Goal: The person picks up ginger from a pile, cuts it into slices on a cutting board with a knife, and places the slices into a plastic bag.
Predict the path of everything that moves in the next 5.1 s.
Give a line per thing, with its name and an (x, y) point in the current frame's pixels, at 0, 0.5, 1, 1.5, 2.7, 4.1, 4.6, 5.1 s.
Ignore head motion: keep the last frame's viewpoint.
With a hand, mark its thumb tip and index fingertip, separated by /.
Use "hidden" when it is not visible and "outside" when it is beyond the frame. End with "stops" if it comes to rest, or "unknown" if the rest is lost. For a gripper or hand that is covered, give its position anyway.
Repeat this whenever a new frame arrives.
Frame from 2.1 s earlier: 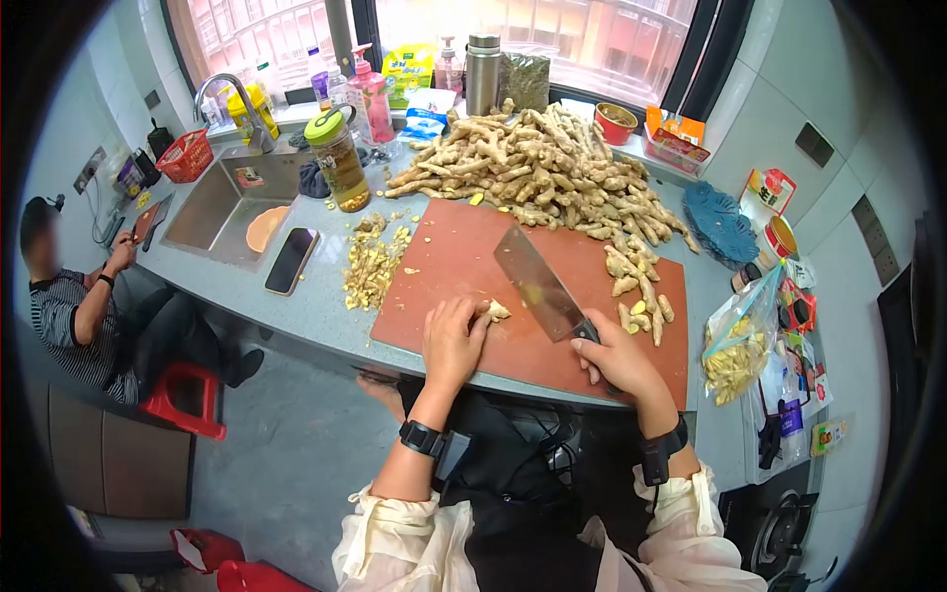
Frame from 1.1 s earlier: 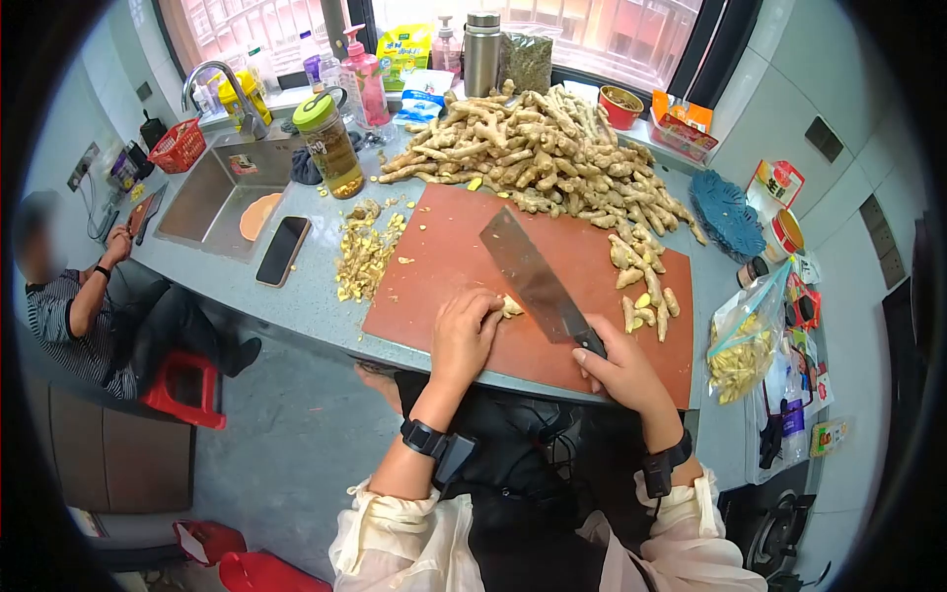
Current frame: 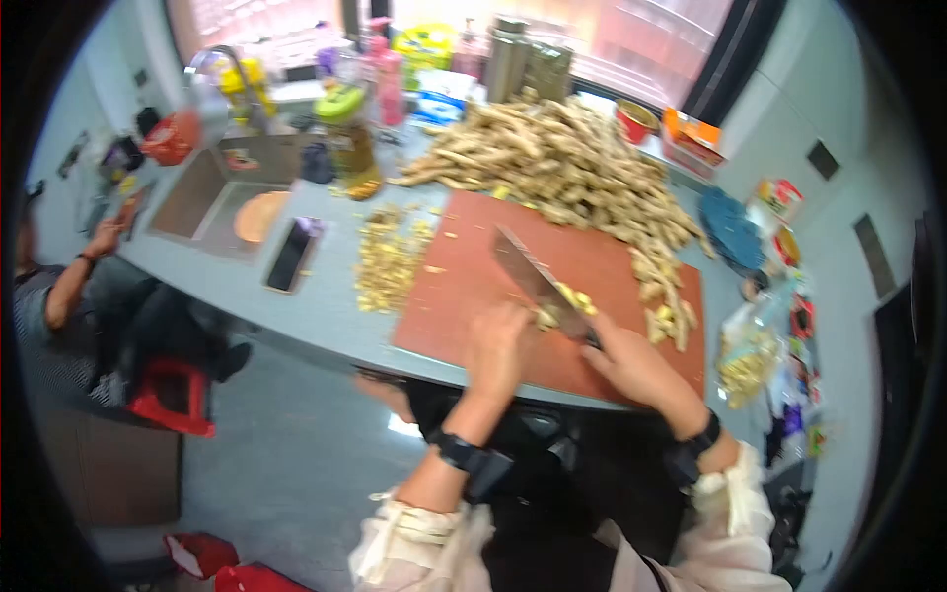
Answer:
cleaver with black handle: (543, 292) (547, 293) (587, 284) (590, 284) stops
left hand: (533, 330)/(532, 321) (531, 333)/(529, 322) (538, 326)/(532, 318) (538, 326)/(533, 317) (537, 328)/(534, 316) (534, 330)/(529, 298) (531, 332)/(525, 289) unknown

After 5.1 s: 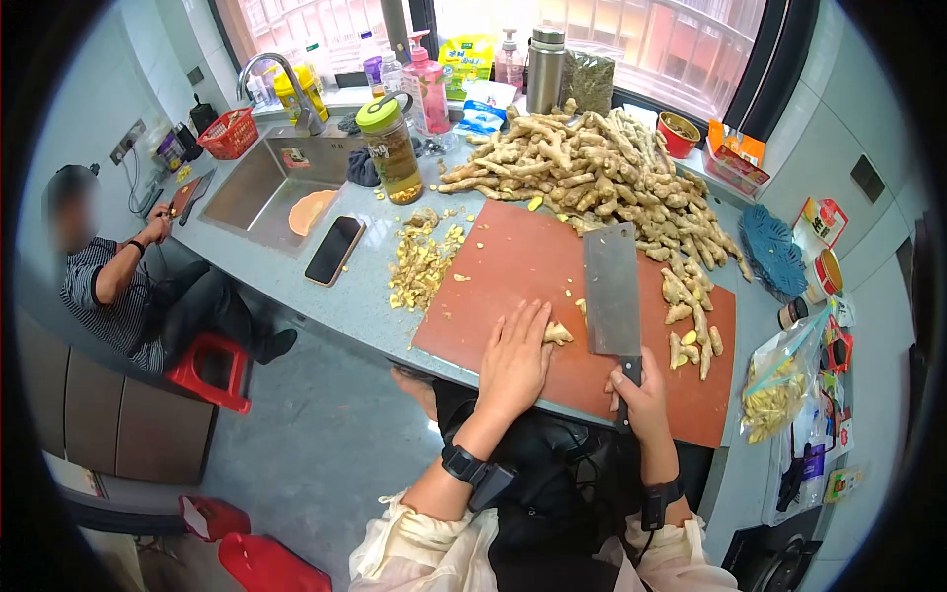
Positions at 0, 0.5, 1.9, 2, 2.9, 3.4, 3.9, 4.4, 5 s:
cleaver with black handle: (614, 305) (616, 306) (615, 310) (615, 312) (614, 312) (615, 312) (615, 312) (589, 320) (578, 326)
right hand: (615, 374)/(617, 349) (613, 377)/(616, 352) (615, 379)/(620, 357) (614, 380)/(617, 358) (616, 376)/(619, 352) (615, 377)/(620, 355) (611, 380)/(616, 353) (616, 393)/(615, 366) (611, 396)/(624, 368)

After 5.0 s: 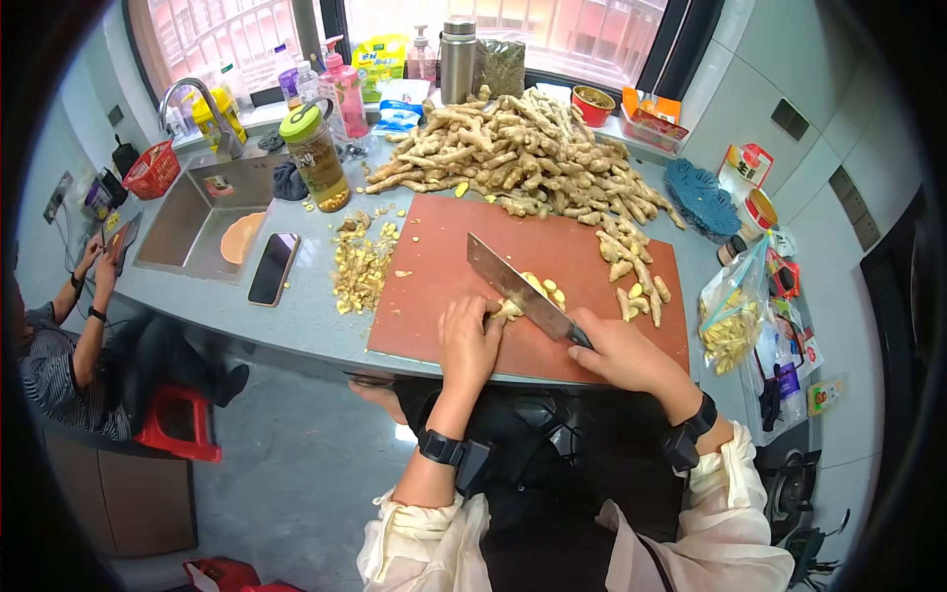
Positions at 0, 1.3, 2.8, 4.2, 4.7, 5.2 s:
cleaver with black handle: (527, 295) (524, 292) (503, 279) (504, 281) (519, 294) (491, 273)
right hand: (574, 353)/(579, 325) (571, 348)/(581, 330) (549, 338)/(557, 317) (556, 335)/(565, 313) (571, 348)/(580, 327) (539, 325)/(545, 306)

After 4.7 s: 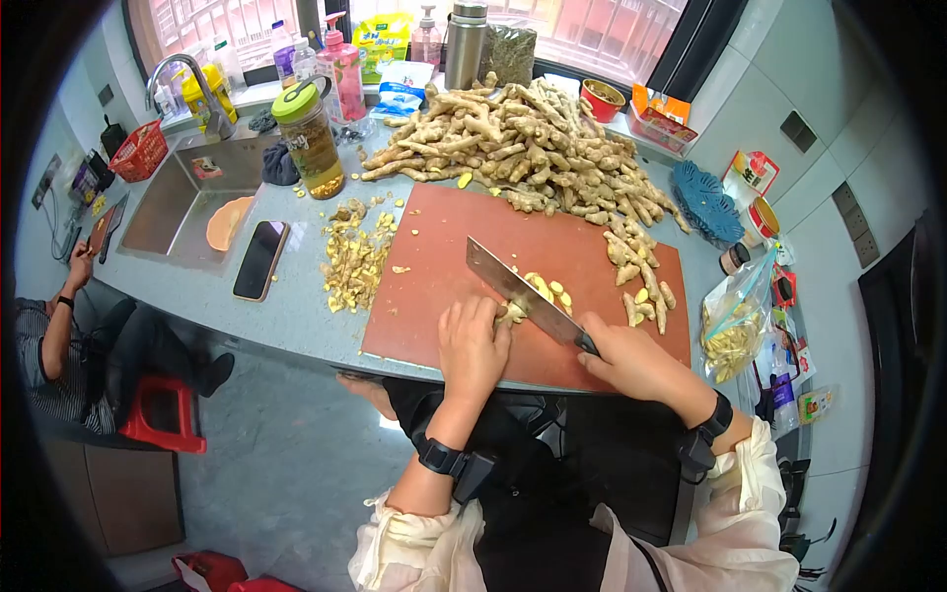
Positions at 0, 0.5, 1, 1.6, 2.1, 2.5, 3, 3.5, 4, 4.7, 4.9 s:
cleaver with black handle: (528, 297) (499, 274) (529, 291) (503, 284) (523, 301) (491, 274) (491, 282) (522, 286) (509, 292) (509, 288) (491, 277)
right hand: (580, 358)/(591, 336) (548, 332)/(554, 311) (581, 357)/(589, 331) (561, 345)/(569, 326) (579, 363)/(588, 340) (548, 331)/(552, 314) (546, 336)/(552, 319) (572, 350)/(579, 325) (569, 353)/(577, 333) (566, 350)/(573, 332) (548, 334)/(552, 316)

